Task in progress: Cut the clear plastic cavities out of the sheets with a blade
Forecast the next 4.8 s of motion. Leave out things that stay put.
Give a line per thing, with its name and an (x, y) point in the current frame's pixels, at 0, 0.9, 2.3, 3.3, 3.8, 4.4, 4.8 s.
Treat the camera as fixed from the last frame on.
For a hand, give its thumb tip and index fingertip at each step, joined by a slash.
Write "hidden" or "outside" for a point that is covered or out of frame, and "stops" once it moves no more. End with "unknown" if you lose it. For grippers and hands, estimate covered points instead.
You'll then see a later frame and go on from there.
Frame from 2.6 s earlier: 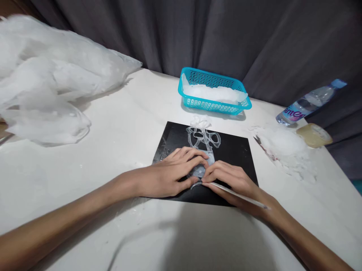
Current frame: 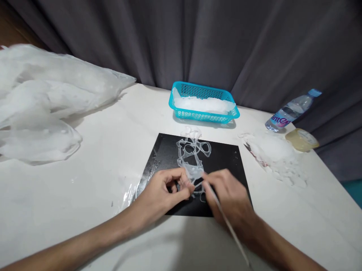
white craft knife: (225, 221) (255, 193) (248, 195) (223, 199) (243, 231) (228, 184) (325, 159)
single clear plastic cavity: (191, 176) (191, 177) (177, 164) (179, 187) (162, 156) (184, 179) (182, 178)
tangle of clear plastic trimmings: (193, 151) (200, 154) (204, 161) (198, 151) (202, 160) (205, 153) (268, 150)
left hand: (193, 187)/(184, 195) (201, 179)/(191, 184) (179, 149)/(173, 154) (195, 178)/(189, 180) (174, 143)/(169, 143) (190, 170)/(191, 166) (188, 173)/(189, 164)
right hand: (211, 180)/(204, 175) (221, 170)/(213, 170) (226, 167)/(226, 170) (201, 185)/(196, 185) (215, 187)/(212, 194) (212, 169)/(209, 166) (309, 133)/(307, 134)

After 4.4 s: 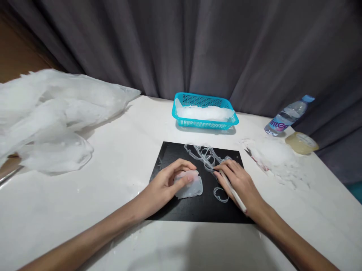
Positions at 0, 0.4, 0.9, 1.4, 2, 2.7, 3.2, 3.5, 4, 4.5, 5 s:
white craft knife: (231, 189) (323, 161) (282, 181) (232, 191) (233, 189) (234, 194) (234, 200) (236, 198) (235, 197) (234, 198) (230, 203)
single clear plastic cavity: (189, 184) (187, 183) (193, 183) (196, 185) (200, 185) (197, 186) (198, 187) (196, 189) (195, 193) (195, 192) (193, 188)
tangle of clear plastic trimmings: (208, 159) (269, 154) hidden hidden hidden hidden hidden hidden hidden hidden hidden
left hand: (194, 176)/(195, 172) (193, 179)/(193, 170) (196, 171)/(194, 180) (197, 176)/(193, 180) (200, 178)/(196, 181) (200, 179)/(199, 183) (200, 174)/(202, 185) (205, 194)/(197, 190) (205, 195)/(195, 192) (206, 194)/(196, 191) (202, 184)/(193, 189)
right hand: (215, 174)/(212, 171) (306, 137)/(304, 138) (272, 154)/(261, 143) (211, 180)/(212, 185) (212, 183)/(210, 178) (218, 187)/(209, 180) (217, 190)/(210, 187) (217, 189)/(213, 184) (216, 190)/(211, 183) (217, 189)/(210, 181) (213, 191)/(207, 189)

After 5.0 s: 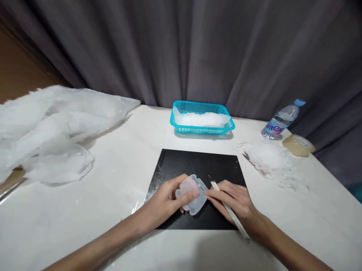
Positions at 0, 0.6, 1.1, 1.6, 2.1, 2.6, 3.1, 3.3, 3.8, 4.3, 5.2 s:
white craft knife: (228, 209) (231, 189) (233, 178) (226, 188) (227, 188) (227, 188) (219, 204) (219, 214) (201, 224) (220, 201) (251, 192)
clear plastic cavity sheet: hidden hidden outside outside outside (53, 190) (140, 201) (149, 210) (149, 206) (149, 201) (171, 200)
left hand: (201, 190)/(192, 196) (155, 151)/(154, 152) (82, 137)/(62, 129) (46, 124)/(46, 129) (57, 117)/(62, 121) (153, 152)/(159, 154) (203, 210)/(206, 223) (177, 179)/(188, 182) (146, 170)/(135, 170) (143, 161)/(138, 160) (144, 137)/(142, 142)
right hand: (212, 197)/(206, 195) (215, 111)/(217, 116) (224, 163)/(220, 165) (217, 172)/(212, 173) (217, 173)/(210, 173) (216, 173)/(210, 174) (205, 196)/(195, 181) (204, 199)/(193, 196) (175, 236)/(190, 190) (212, 187)/(205, 174) (229, 173)/(228, 173)

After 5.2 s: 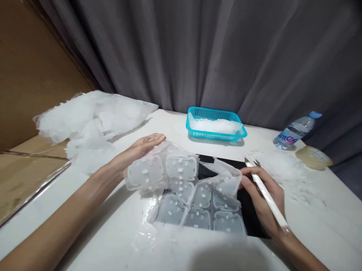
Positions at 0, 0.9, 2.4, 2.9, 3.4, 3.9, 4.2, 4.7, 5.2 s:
white craft knife: (266, 196) (271, 178) (212, 156) (228, 146) (217, 181) (217, 183) (218, 185) (217, 187) (224, 181)
clear plastic cavity sheet: (192, 194) (201, 191) (202, 191) (203, 188) (204, 198) (203, 196) (205, 196) (204, 194) (209, 196)
left hand: (169, 137)/(165, 141) (164, 163)/(170, 156) (201, 148)/(198, 154) (189, 139)/(186, 143) (194, 181)/(195, 174) (199, 185)/(199, 173) (198, 190)/(198, 173) (204, 181)/(202, 175) (203, 182)/(199, 182)
right hand: (244, 175)/(242, 176) (254, 173)/(260, 186) (201, 150)/(201, 154) (220, 136)/(218, 135) (206, 179)/(197, 172) (204, 180)/(199, 175) (207, 181)/(203, 178) (209, 179)/(205, 180) (216, 170)/(213, 172)

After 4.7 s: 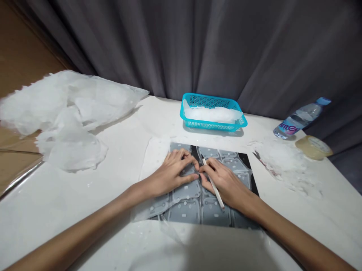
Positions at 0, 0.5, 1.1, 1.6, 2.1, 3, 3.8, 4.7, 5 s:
white craft knife: (213, 182) (221, 175) (225, 191) (223, 201) (229, 192) (230, 209) (249, 203) (235, 213) (250, 209)
clear plastic cavity sheet: (199, 190) (204, 191) (204, 188) (207, 188) (216, 187) (222, 182) (228, 181) (230, 180) (230, 177)
left hand: (199, 176)/(197, 169) (198, 177)/(194, 176) (207, 202)/(203, 185) (206, 187)/(201, 190) (205, 199)/(205, 192) (199, 200)/(196, 204) (196, 192)/(193, 196) (206, 202)/(201, 207) (192, 197)/(194, 203)
right hand: (205, 174)/(200, 175) (212, 164)/(209, 166) (208, 190)/(205, 184) (212, 189)/(207, 195) (219, 181)/(211, 178) (209, 197)/(208, 202) (225, 191)/(225, 199) (208, 203)/(209, 204) (222, 208)/(222, 210)

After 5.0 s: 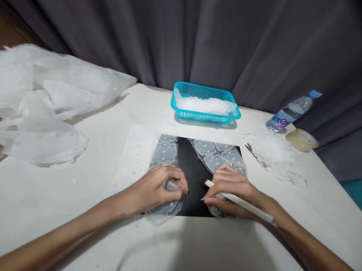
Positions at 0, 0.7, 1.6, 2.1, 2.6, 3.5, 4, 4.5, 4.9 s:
white craft knife: (239, 201) (244, 174) (217, 219) (180, 239) (232, 177) (220, 165) (219, 166) (217, 170) (222, 176)
clear plastic cavity sheet: (221, 170) (217, 183) (218, 171) (207, 179) stops
clear plastic cavity sheet section: (152, 170) (143, 190) (89, 152) (72, 142) (48, 128) stops
left hand: (182, 191)/(183, 197) (153, 142)/(146, 133) (100, 95)/(87, 95) unknown
right hand: (211, 201)/(212, 203) (226, 159)/(220, 158) (199, 196)/(199, 197) outside/(181, 263) (218, 167)/(212, 155) (201, 166)/(200, 166) stops

